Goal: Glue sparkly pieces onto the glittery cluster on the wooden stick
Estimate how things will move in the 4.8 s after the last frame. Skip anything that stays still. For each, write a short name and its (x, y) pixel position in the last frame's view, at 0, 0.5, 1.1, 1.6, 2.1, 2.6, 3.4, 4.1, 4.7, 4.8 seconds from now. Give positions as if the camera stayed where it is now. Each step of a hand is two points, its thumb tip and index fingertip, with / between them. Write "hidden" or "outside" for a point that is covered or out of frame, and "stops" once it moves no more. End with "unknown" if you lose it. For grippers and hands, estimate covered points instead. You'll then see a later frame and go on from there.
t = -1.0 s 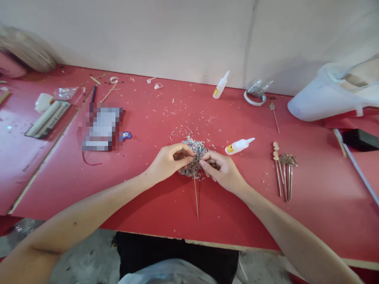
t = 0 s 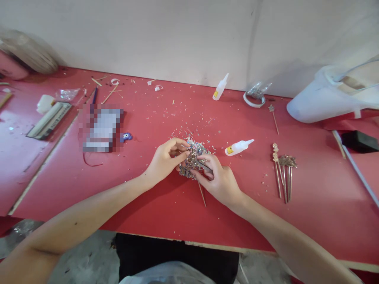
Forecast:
thin stick with glittery ornament head: (200, 189) (193, 162) (191, 163) hidden hidden hidden (201, 199) (196, 206) (195, 201) (195, 199)
left hand: (189, 154)/(188, 149) (188, 155)/(190, 149) (187, 156)/(191, 149) (187, 156)/(191, 149) (186, 156)/(192, 150) (186, 156)/(191, 150) (191, 164)/(198, 162) (190, 169)/(198, 167) (191, 169)/(200, 165) (191, 167)/(200, 165)
right hand: (195, 171)/(198, 161) (201, 167)/(198, 160) (199, 169)/(194, 160) (198, 170)/(191, 159) (197, 170)/(191, 158) (198, 169)/(191, 158) (208, 167)/(202, 166) (207, 172)/(198, 174) (203, 171)/(199, 172) (203, 170)/(200, 171)

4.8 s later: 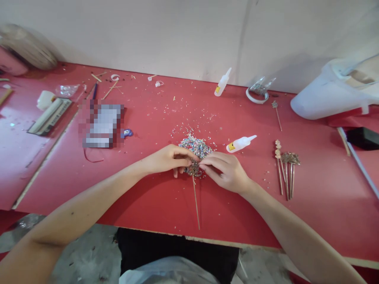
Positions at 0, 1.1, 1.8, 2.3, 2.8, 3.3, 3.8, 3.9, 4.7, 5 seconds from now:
metal tweezers: hidden (212, 166) (218, 161) (211, 164) stops
right hand: (204, 166)/(201, 168) (202, 163)/(202, 168) (208, 158)/(207, 161) (200, 163)/(204, 167) (200, 164)/(207, 166) stops

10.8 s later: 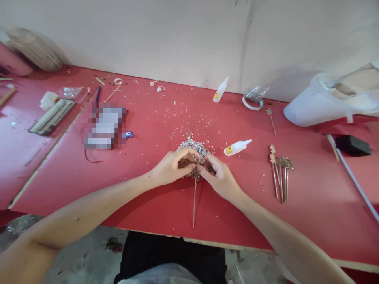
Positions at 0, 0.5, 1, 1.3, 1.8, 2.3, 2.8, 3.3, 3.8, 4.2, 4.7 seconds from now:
thin stick with glittery ornament head: (195, 196) (198, 196) (199, 196) (198, 195) (197, 195) (197, 193) (196, 193) (195, 190) (195, 184) stops
metal tweezers: (208, 166) (209, 166) (209, 166) (209, 165) (209, 165) (210, 161) (216, 158) stops
left hand: (195, 167)/(198, 160) (195, 167)/(199, 160) (192, 167)/(198, 160) (193, 168)/(199, 160) (194, 166)/(198, 159) (193, 158)/(194, 151) (192, 158)/(194, 151) (192, 159)/(194, 153) (189, 153)/(190, 146) (189, 153)/(190, 147) (190, 155)/(190, 150)
right hand: (198, 166)/(207, 170) (198, 166)/(205, 170) (198, 166)/(206, 170) (198, 166)/(206, 170) (198, 165)/(204, 168) (210, 154)/(205, 160) (209, 155)/(207, 153) stops

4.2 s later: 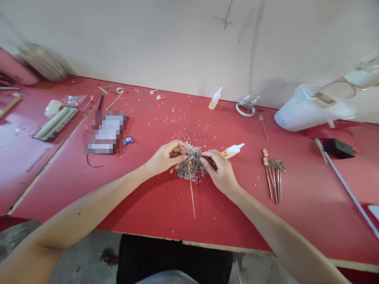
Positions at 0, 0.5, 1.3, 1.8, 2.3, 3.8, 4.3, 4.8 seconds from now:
right hand: (203, 159)/(200, 158) (204, 159)/(203, 158) (200, 166)/(200, 166) (202, 171)/(203, 173) (203, 170)/(204, 172) (206, 179)/(206, 177) (207, 162)/(204, 161) (191, 197)/(181, 194)

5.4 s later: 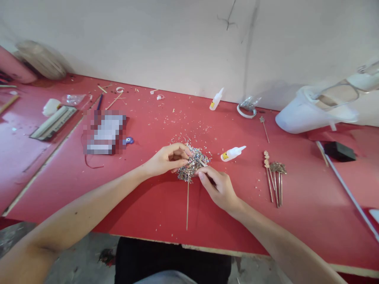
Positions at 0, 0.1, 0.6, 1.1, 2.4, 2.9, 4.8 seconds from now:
thin stick with glittery ornament head: (188, 194) (189, 196) (190, 202) (190, 200) (193, 196) (193, 187) (192, 190)
left hand: (188, 162)/(189, 157) (189, 166)/(191, 160) (193, 175)/(196, 169) (192, 173)/(195, 167) (192, 170)/(194, 164) (189, 162)/(191, 157) (190, 165)/(194, 159)
right hand: (200, 174)/(196, 177) (200, 173)/(199, 176) (197, 176)/(199, 178) (199, 172)/(200, 176) (205, 167)/(205, 175) (219, 153)/(227, 140) unknown

